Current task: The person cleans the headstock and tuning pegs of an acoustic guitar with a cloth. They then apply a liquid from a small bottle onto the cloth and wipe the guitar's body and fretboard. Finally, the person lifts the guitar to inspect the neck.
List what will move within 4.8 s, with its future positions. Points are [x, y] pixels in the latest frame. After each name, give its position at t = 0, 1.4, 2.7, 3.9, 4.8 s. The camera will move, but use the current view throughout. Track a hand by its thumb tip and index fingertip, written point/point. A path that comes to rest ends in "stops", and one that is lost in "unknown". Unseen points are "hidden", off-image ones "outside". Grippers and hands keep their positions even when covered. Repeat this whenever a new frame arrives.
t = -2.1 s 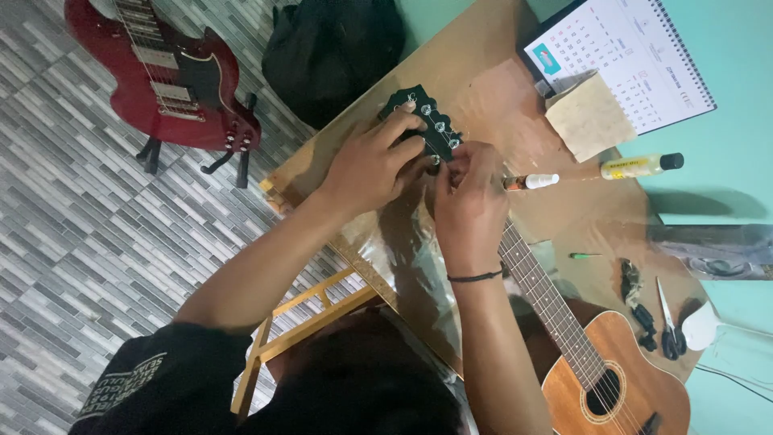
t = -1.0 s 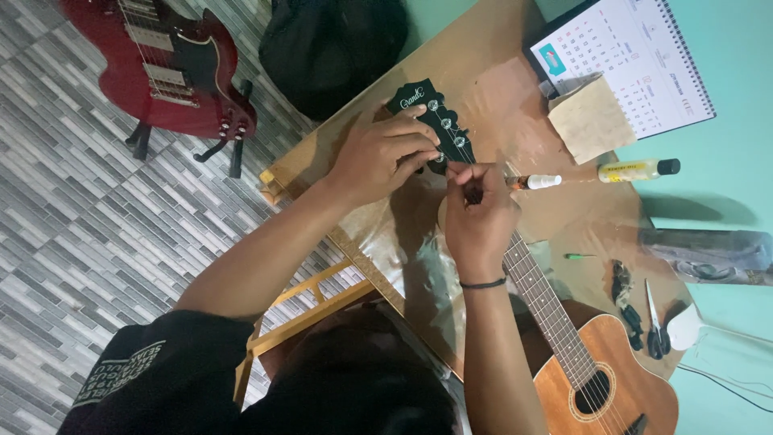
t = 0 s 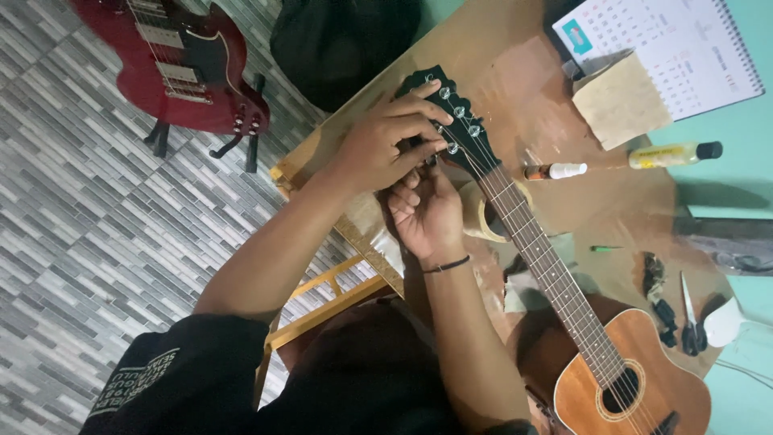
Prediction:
left hand: [440, 146]/[444, 131] [442, 149]/[426, 158] stops
right hand: [429, 162]/[419, 172] [431, 156]/[417, 188] [437, 163]/[412, 172] [427, 161]/[414, 180] [424, 161]/[411, 174]

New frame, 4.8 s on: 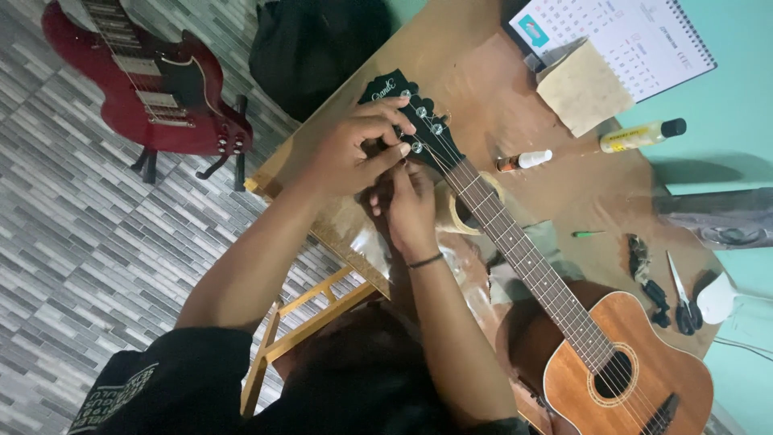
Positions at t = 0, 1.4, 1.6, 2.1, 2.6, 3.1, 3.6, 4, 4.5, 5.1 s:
left hand: [411, 147]/[393, 152] [419, 160]/[415, 153] [417, 161]/[415, 155] [414, 151]/[412, 152] [414, 157]/[409, 153] [407, 149]/[402, 148] stops
right hand: [395, 161]/[384, 173] [435, 155]/[437, 146] [437, 154]/[437, 146] [434, 152]/[435, 152] [436, 150]/[433, 150] [402, 169]/[390, 169] [403, 147]/[395, 168] [405, 163]/[399, 169] [393, 162]/[390, 168] [391, 163]/[389, 170]

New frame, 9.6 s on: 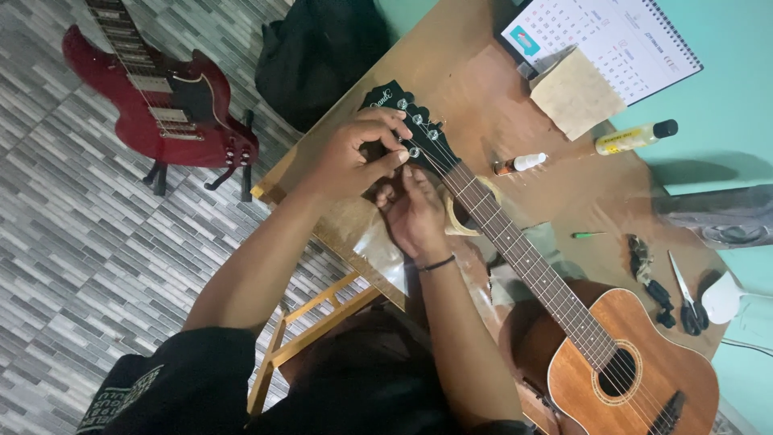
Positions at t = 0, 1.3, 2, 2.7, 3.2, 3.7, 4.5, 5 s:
left hand: [409, 155]/[401, 155] [410, 155]/[407, 154] [410, 156]/[405, 155] [408, 156]/[403, 153] [409, 153]/[404, 150] [409, 150]/[403, 151] [456, 169]/[460, 144] [553, 327]/[564, 306]
right hand: [404, 169]/[402, 177] [407, 168]/[395, 174] [406, 159]/[395, 174] [398, 165]/[397, 176] [403, 156]/[396, 168] [404, 164]/[397, 170] [561, 338]/[573, 334] [567, 347]/[584, 347]

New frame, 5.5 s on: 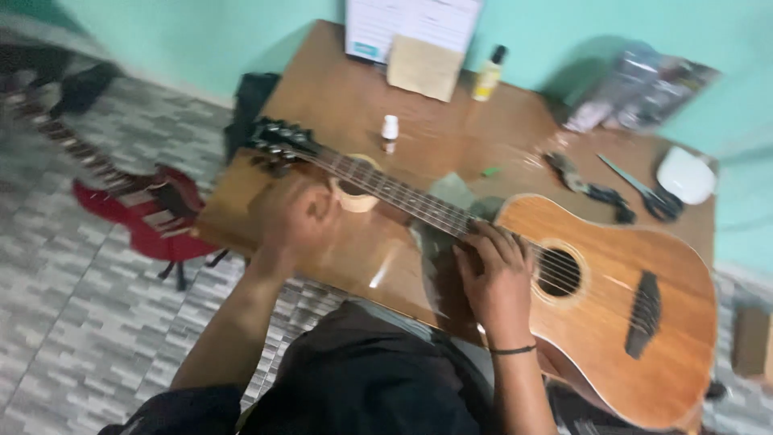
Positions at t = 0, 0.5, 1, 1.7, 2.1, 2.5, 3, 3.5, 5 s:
left hand: [338, 198]/[328, 195] [290, 179]/[280, 173] [276, 166]/[293, 177] [278, 164]/[285, 178] [277, 167]/[292, 178] [287, 172]/[288, 177] [272, 160]/[296, 189] [287, 164]/[290, 178] [280, 163]/[294, 182]
right hand: [457, 249]/[462, 240] [335, 201]/[330, 171] [305, 181]/[314, 169] [315, 183]/[315, 165] stops

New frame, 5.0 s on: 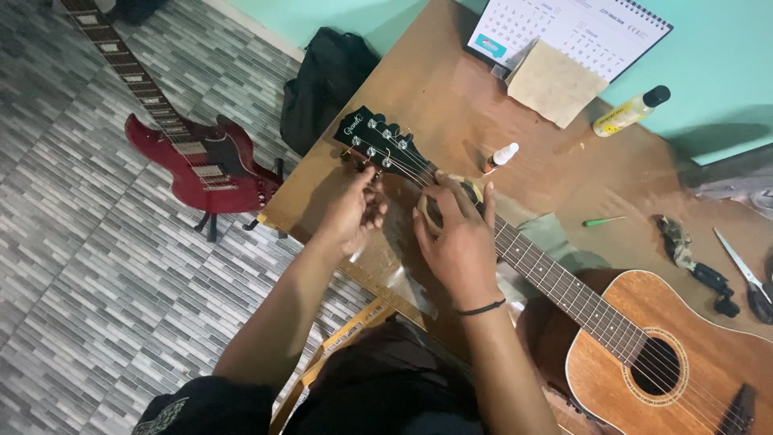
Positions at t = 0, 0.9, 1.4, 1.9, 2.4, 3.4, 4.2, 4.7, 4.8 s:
grey cleaning cloth: [539, 245] [539, 245] [539, 245] [539, 245] [539, 245] [524, 305] [547, 413] [575, 398] [648, 387]
left hand: [369, 169]/[377, 192] [427, 209]/[422, 234] [557, 319]/[564, 272] outside/[695, 389] [576, 357]/[594, 308] [515, 300]/[508, 299] outside/[592, 422] [658, 377]/[628, 387] [733, 400]/[689, 381]
right hand: [416, 213]/[423, 192] [445, 240]/[452, 216] [569, 345]/[609, 310] outside/[748, 430] [578, 361]/[614, 326] [568, 365]/[593, 332] [577, 421]/[580, 421] [616, 431]/[608, 424] [667, 425]/[673, 421]

